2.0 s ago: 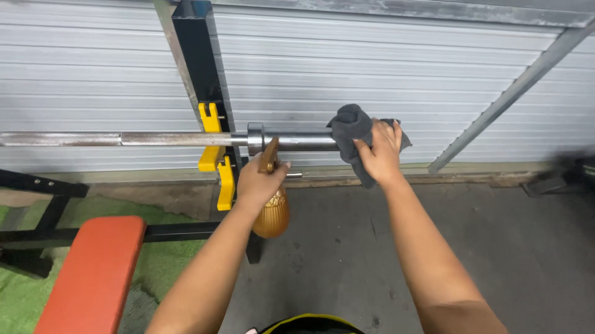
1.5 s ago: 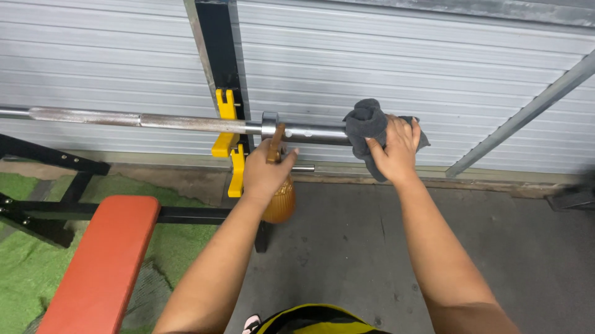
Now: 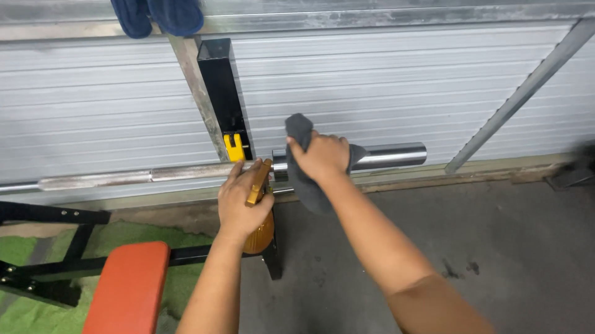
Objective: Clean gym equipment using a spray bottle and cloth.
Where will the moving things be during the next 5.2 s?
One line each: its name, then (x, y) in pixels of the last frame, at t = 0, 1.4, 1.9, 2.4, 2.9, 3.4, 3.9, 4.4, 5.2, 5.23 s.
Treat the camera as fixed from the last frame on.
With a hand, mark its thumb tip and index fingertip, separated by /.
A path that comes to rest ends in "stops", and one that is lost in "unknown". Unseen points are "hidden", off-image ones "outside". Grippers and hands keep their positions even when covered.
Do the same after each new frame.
amber spray bottle: (259, 221) (262, 215) (265, 212) (272, 205) (267, 205) (268, 199) (228, 218) (138, 218) (116, 216) (116, 219)
dark gray cloth: (311, 167) (319, 165) (398, 148) (406, 142) (304, 184) (373, 124) (293, 164) (287, 172) (169, 190) (169, 192)
left hand: (268, 197)/(264, 164) (267, 193)/(263, 162) (269, 189)/(265, 161) (273, 185)/(268, 161) (267, 183)/(262, 159) (269, 177)/(261, 152) (221, 191)/(216, 168) (143, 194)/(140, 169) (123, 194)/(122, 166) (122, 195)/(120, 164)
right hand: (290, 148)/(314, 146) (298, 142)/(312, 145) (405, 131)/(402, 129) (428, 138)/(411, 123) (298, 161)/(287, 155) (360, 114)/(345, 107) (274, 152)/(285, 137) (297, 189)/(278, 166) (163, 186)/(151, 156) (167, 186)/(152, 156)

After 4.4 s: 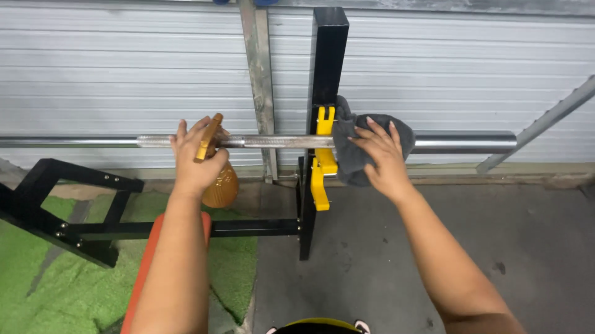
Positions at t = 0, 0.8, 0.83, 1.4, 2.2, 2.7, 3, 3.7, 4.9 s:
amber spray bottle: (218, 174) (195, 171) (195, 174) (221, 167) (324, 123) (300, 143) (303, 142) (306, 134) (321, 114)
dark gray cloth: (363, 144) (243, 152) (243, 153) (358, 132) (392, 121) (328, 64) (334, 65) (331, 69) (365, 78)
left hand: (224, 152)/(223, 128) (202, 151)/(202, 124) (202, 151)/(202, 122) (235, 136)/(237, 120) (348, 70)/(325, 69) (307, 111)/(279, 68) (306, 112)/(278, 66) (312, 107)/(293, 60) (324, 86)/(309, 45)
right hand: (370, 162)/(356, 137) (238, 147)/(230, 117) (242, 148)/(231, 117) (387, 116)/(385, 108) (402, 105)/(411, 84) (315, 45)/(325, 2) (321, 80)/(319, 33) (322, 50)/(332, 19) (328, 63)/(317, 57)

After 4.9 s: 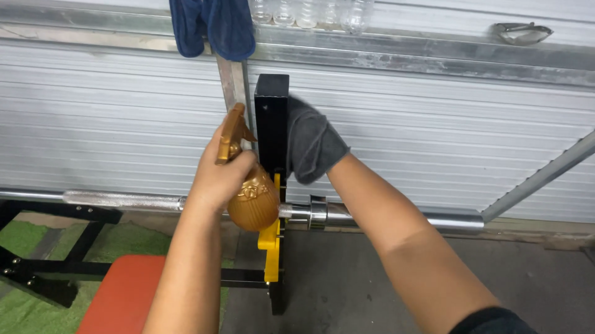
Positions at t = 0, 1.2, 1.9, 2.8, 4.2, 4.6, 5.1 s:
amber spray bottle: (249, 184) (197, 247) (187, 246) (184, 246) (190, 243) (185, 251) (188, 250)
dark gray cloth: (312, 141) (289, 148) (268, 175) (277, 200) (312, 235) (285, 226) (269, 236)
left hand: (252, 156)/(240, 111) (210, 216)/(193, 167) (203, 213)/(197, 173) (199, 216)/(197, 174) (202, 213)/(196, 171) (200, 225)/(189, 174) (201, 224)/(183, 174)
right hand: (271, 125)/(262, 117) (293, 158)/(302, 125) (272, 170)/(281, 142) (282, 198)/(316, 190) (317, 220)/(318, 212) (281, 211)/(305, 203) (274, 254)/(278, 230)

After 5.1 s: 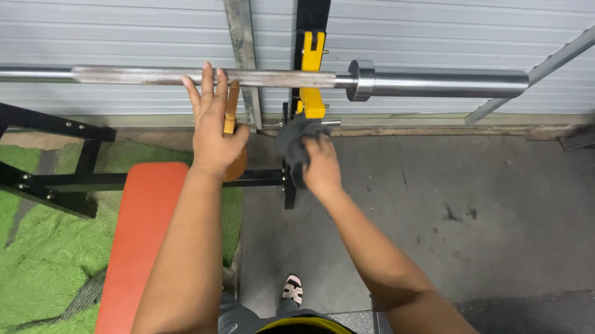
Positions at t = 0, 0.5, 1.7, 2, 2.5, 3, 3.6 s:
amber spray bottle: (235, 151) (235, 154) (262, 149) (265, 145) (264, 130) (263, 133) (250, 136)
dark gray cloth: (299, 144) (309, 149) (298, 160) (315, 180) (315, 145) (311, 157) (344, 139)
left hand: (242, 125)/(222, 67) (242, 129)/(218, 68) (268, 128)/(264, 68) (268, 127)/(262, 67) (265, 125)/(250, 65) (271, 130)/(257, 66) (257, 138)/(246, 74)
right hand: (304, 161)/(308, 137) (283, 161)/(282, 153) (312, 139)/(298, 127) (328, 156)/(311, 147) (318, 109)/(302, 111) (320, 129)/(310, 128) (360, 133)/(359, 125)

